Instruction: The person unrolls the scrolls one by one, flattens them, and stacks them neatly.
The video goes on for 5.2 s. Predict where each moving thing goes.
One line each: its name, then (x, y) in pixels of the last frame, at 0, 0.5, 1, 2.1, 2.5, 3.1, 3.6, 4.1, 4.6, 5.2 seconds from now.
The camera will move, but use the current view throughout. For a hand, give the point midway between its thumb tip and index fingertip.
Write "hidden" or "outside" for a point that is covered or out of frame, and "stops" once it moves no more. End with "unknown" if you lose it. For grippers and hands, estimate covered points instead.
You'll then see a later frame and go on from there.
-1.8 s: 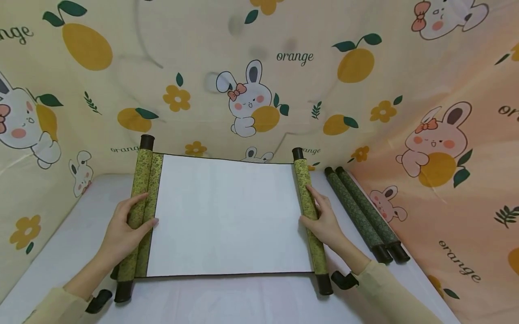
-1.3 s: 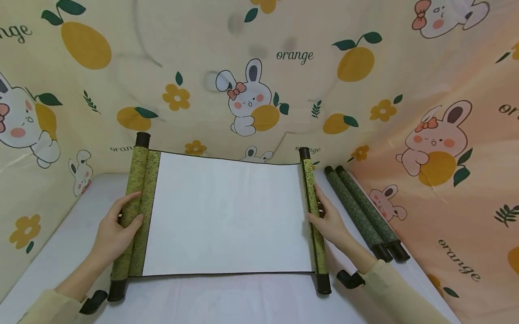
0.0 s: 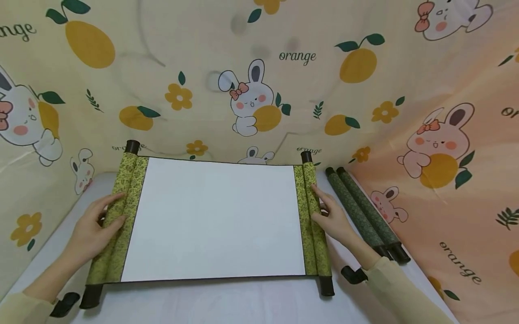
yellow-green scroll with white paper: (217, 221) (211, 215) stops
left hand: (129, 204) (129, 200) (135, 200) (138, 204) (137, 207) (151, 208) (207, 192) (276, 188) (330, 209) (361, 213)
right hand: (316, 197) (303, 192) (294, 193) (292, 195) (291, 198) (294, 204) (318, 194) (361, 193) (375, 203) (374, 212)

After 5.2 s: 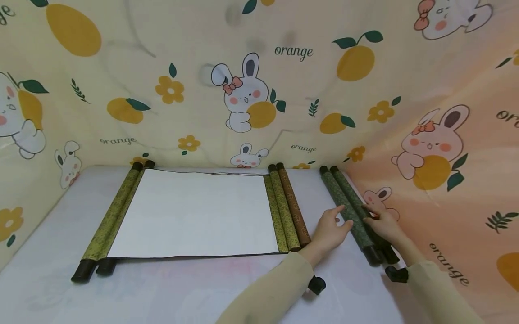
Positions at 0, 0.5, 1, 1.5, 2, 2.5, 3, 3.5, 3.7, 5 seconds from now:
dark green scroll with white paper: (355, 212) (353, 212) (344, 211) (343, 210) (332, 196) (295, 187) (249, 190) (235, 193) (235, 195) (235, 199)
left hand: (354, 213) (354, 218) (353, 222) (350, 223) (331, 200) (291, 186) (244, 189) (230, 193) (231, 194) (226, 189)
right hand: (367, 212) (367, 212) (359, 210) (356, 211) (346, 199) (311, 194) (264, 199) (247, 207) (248, 209) (256, 205)

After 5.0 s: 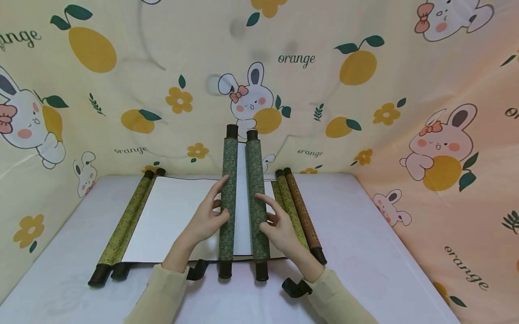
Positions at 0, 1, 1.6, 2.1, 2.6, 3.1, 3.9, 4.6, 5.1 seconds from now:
left hand: (234, 193) (237, 196) (227, 190) (225, 187) (224, 187) (214, 184) (213, 186) (208, 185) (205, 189)
right hand: (264, 209) (260, 210) (272, 202) (268, 202) (272, 200) (277, 198) (273, 202) (276, 202) (282, 199)

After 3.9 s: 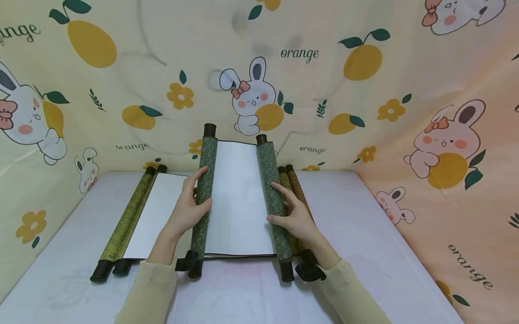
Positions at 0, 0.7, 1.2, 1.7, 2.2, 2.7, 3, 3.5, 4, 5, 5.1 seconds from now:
dark green scroll with white paper: (238, 200) (238, 201) (238, 201) (235, 201) (233, 201) (231, 203) (232, 204) (229, 204) (229, 203) (226, 207) (226, 207)
left hand: (214, 183) (210, 182) (206, 186) (206, 184) (196, 181) (191, 182) (192, 183) (187, 181) (178, 180) (170, 180) (169, 180)
right hand: (275, 200) (278, 199) (284, 197) (280, 199) (282, 198) (286, 197) (280, 199) (283, 198) (291, 194) stops

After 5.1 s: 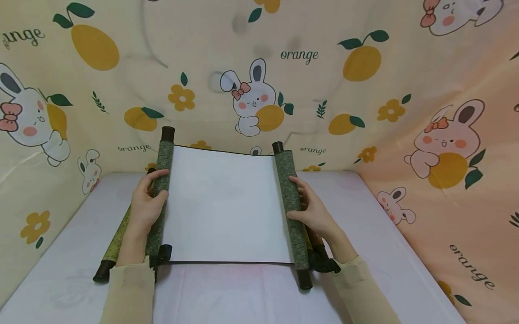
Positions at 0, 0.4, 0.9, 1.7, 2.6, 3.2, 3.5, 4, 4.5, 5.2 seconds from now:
left hand: (171, 181) (170, 180) (175, 182) (164, 179) (159, 178) (148, 178) (152, 180) (146, 177) (144, 176) (128, 173)
right hand: (293, 194) (296, 196) (292, 201) (304, 193) (308, 192) (316, 188) (314, 190) (322, 186) (319, 187) (328, 185)

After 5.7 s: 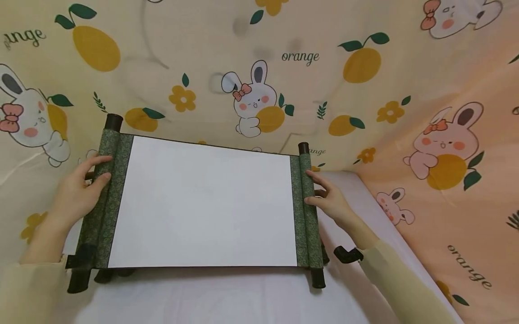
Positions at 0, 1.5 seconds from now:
dark green scroll with white paper: (209, 207) (200, 220)
left hand: (116, 164) (134, 192)
right hand: (310, 184) (282, 192)

